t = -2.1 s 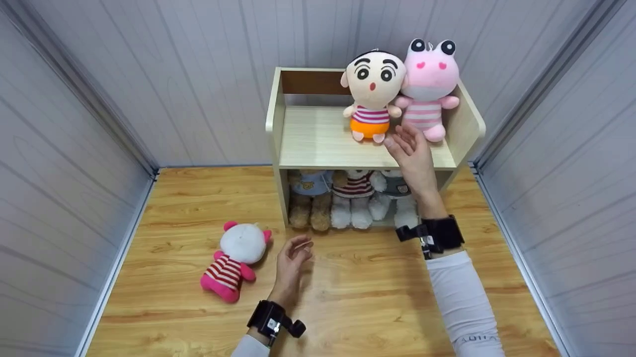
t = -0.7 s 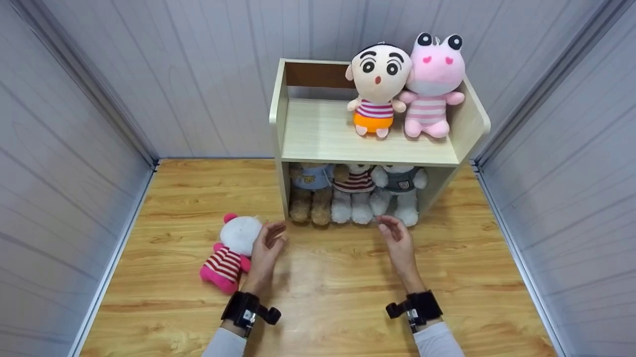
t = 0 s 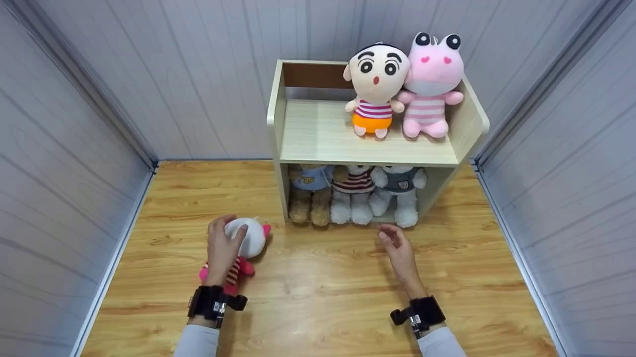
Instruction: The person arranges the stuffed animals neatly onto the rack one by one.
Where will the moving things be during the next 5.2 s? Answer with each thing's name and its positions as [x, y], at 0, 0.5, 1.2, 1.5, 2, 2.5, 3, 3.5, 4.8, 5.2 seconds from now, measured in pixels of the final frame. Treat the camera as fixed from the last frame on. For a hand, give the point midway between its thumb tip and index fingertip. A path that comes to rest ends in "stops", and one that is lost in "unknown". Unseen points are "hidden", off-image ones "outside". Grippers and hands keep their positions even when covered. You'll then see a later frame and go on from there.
pink and white panda plush with yellow glasses: [236, 252] [238, 252] [236, 253] [245, 246] [285, 253] [312, 260] [318, 261] [322, 258] [339, 224] [334, 221]
left hand: [236, 221] [225, 229] [226, 230] [234, 223] [276, 227] [302, 233] [311, 232] [322, 237] stops
right hand: [378, 228] [379, 228] [379, 228] [377, 227] [367, 227] [350, 226] [339, 230] [336, 228] [339, 199] [355, 196]

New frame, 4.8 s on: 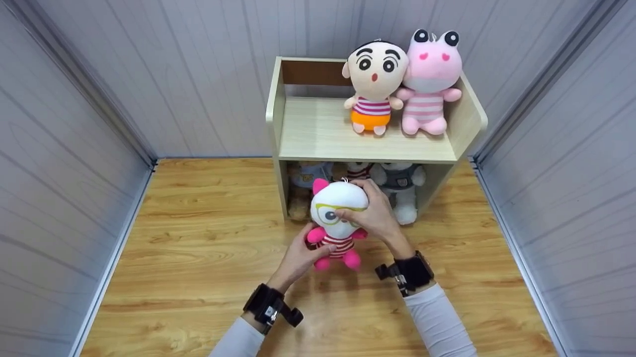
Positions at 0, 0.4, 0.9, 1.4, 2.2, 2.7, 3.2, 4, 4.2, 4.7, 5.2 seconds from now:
pink and white panda plush with yellow glasses: [338, 221] [333, 218] [332, 217] [331, 216] [338, 204] [338, 183] [343, 152] [327, 98] [320, 90] [315, 82] hidden
left hand: [327, 231] [323, 231] [323, 230] [322, 229] [291, 227] [276, 228] [272, 229] stops
right hand: [338, 195] [353, 193] [339, 224] [337, 226] [345, 215] [345, 195] [347, 167] [332, 116] [326, 107] [323, 99] unknown

